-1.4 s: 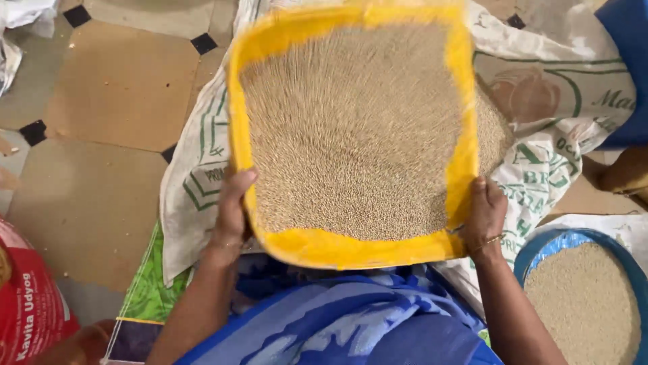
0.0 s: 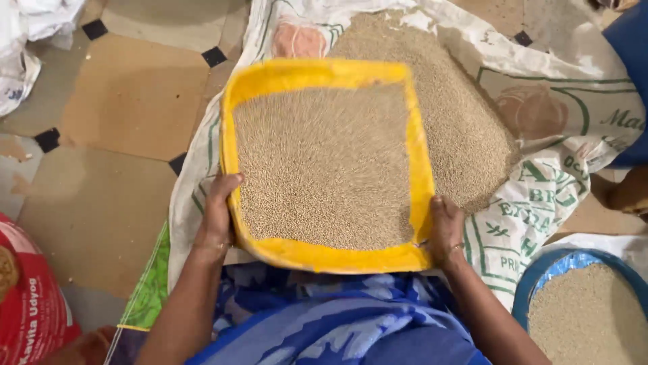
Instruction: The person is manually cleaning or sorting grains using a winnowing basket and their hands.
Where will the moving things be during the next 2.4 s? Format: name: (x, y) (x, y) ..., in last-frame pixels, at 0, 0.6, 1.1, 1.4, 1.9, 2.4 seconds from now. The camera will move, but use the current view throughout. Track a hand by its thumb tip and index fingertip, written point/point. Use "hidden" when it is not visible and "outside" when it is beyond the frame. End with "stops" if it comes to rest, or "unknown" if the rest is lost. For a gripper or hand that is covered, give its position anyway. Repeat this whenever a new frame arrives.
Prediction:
yellow winnowing basket: (326, 167) (349, 142) (353, 152) (378, 125) (336, 175) (344, 163)
left hand: (235, 174)/(245, 158) (251, 179)/(256, 155) (263, 156)/(269, 136) (298, 135)/(295, 103) (250, 169)/(259, 163) (260, 166)/(264, 147)
right hand: (439, 197)/(432, 209) (469, 185)/(459, 198) (462, 191)/(451, 202) (478, 174)/(468, 183) (437, 202)/(428, 212) (451, 180)/(442, 191)

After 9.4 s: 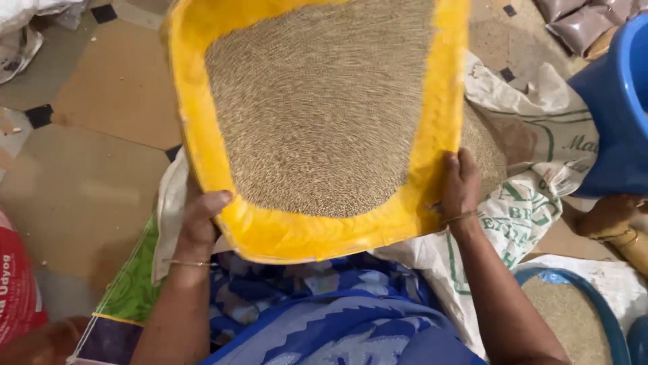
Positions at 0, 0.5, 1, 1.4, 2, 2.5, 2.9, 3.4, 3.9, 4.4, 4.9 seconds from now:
yellow winnowing basket: (324, 114) (368, 134) (356, 145) (344, 176) (383, 171) (392, 128) (368, 167) (349, 183) (389, 168) (344, 172) (362, 170)
left hand: (224, 192)/(220, 149) (265, 198)/(256, 132) (260, 204)/(255, 145) (268, 180)/(266, 143) (302, 160)/(309, 140) (286, 180)/(276, 109) (286, 176)/(286, 140) (280, 171)/(280, 145) (317, 159)/(313, 126) (267, 177)/(262, 142) (286, 169)/(282, 136)
right hand: (439, 159)/(434, 163) (471, 189)/(461, 194) (464, 195)/(453, 201) (442, 204)/(435, 208) (473, 220)/(464, 231) (473, 199)/(461, 204) (467, 203)/(459, 211) (444, 210)/(438, 219) (480, 204)/(469, 210) (441, 208)/(432, 218) (460, 199)/(452, 204)

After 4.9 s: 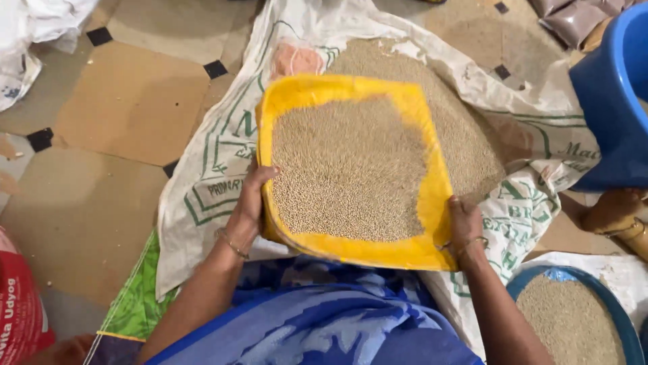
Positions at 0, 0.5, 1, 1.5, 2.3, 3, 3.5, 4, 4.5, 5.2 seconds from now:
yellow winnowing basket: (354, 172) (334, 183) (376, 167) (334, 173) (359, 129) (373, 171) (336, 181) (346, 180) (337, 182) (353, 166)
left hand: (277, 173)/(275, 143) (264, 177)/(262, 143) (308, 161)/(299, 124) (265, 176)/(259, 141) (273, 188)/(256, 127) (306, 164)/(296, 127) (269, 175)/(267, 146) (277, 173)/(273, 142) (271, 175)/(267, 151) (270, 158)/(274, 130)
right hand: (455, 197)/(448, 203) (432, 204)/(426, 212) (466, 197)/(462, 209) (432, 206)/(425, 211) (463, 184)/(453, 192) (462, 199)/(456, 206) (431, 204)/(426, 214) (445, 195)/(440, 202) (434, 196)/(429, 205) (446, 211)/(438, 220)

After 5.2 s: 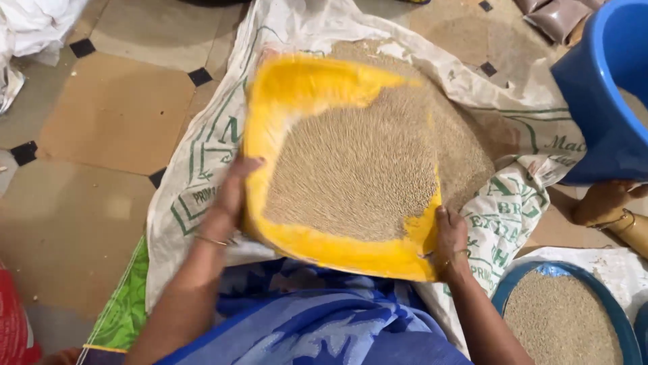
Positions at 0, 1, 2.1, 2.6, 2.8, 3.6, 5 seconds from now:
yellow winnowing basket: (344, 168) (348, 149) (350, 164) (363, 128) (345, 168) (359, 152) (339, 182)
left hand: (258, 164)/(262, 136) (258, 198)/(245, 147) (271, 154)/(281, 133) (260, 187)/(243, 122) (274, 173)/(262, 130) (280, 178)/(268, 123) (264, 185)/(258, 155)
right hand: (439, 208)/(432, 217) (455, 189)/(445, 203) (443, 215)/(435, 226) (452, 188)/(441, 199) (443, 190)/(439, 202) (453, 198)/(440, 205) (438, 198)/(433, 211)

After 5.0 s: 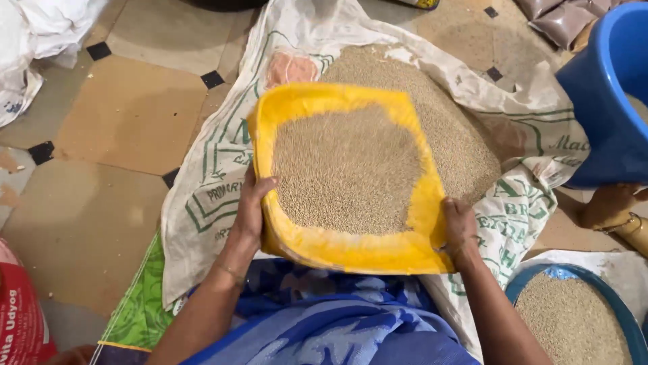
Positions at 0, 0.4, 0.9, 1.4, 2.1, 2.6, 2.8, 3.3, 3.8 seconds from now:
yellow winnowing basket: (346, 180) (343, 172) (381, 134) (335, 165) (351, 169) (345, 177) (390, 120) (346, 149) (358, 131)
left hand: (272, 182)/(266, 152) (271, 169)/(265, 139) (314, 143)/(296, 99) (267, 163)/(268, 133) (272, 179)/(267, 149) (277, 170)/(272, 144) (306, 163)/(284, 94) (267, 152)/(272, 122) (265, 185)/(243, 114)
right hand: (445, 199)/(439, 211) (441, 187)/(435, 199) (469, 181)/(461, 188) (428, 199)/(424, 207) (453, 190)/(446, 203) (439, 193)/(434, 201) (481, 182)/(468, 194) (444, 205)/(435, 212) (461, 179)/(449, 188)

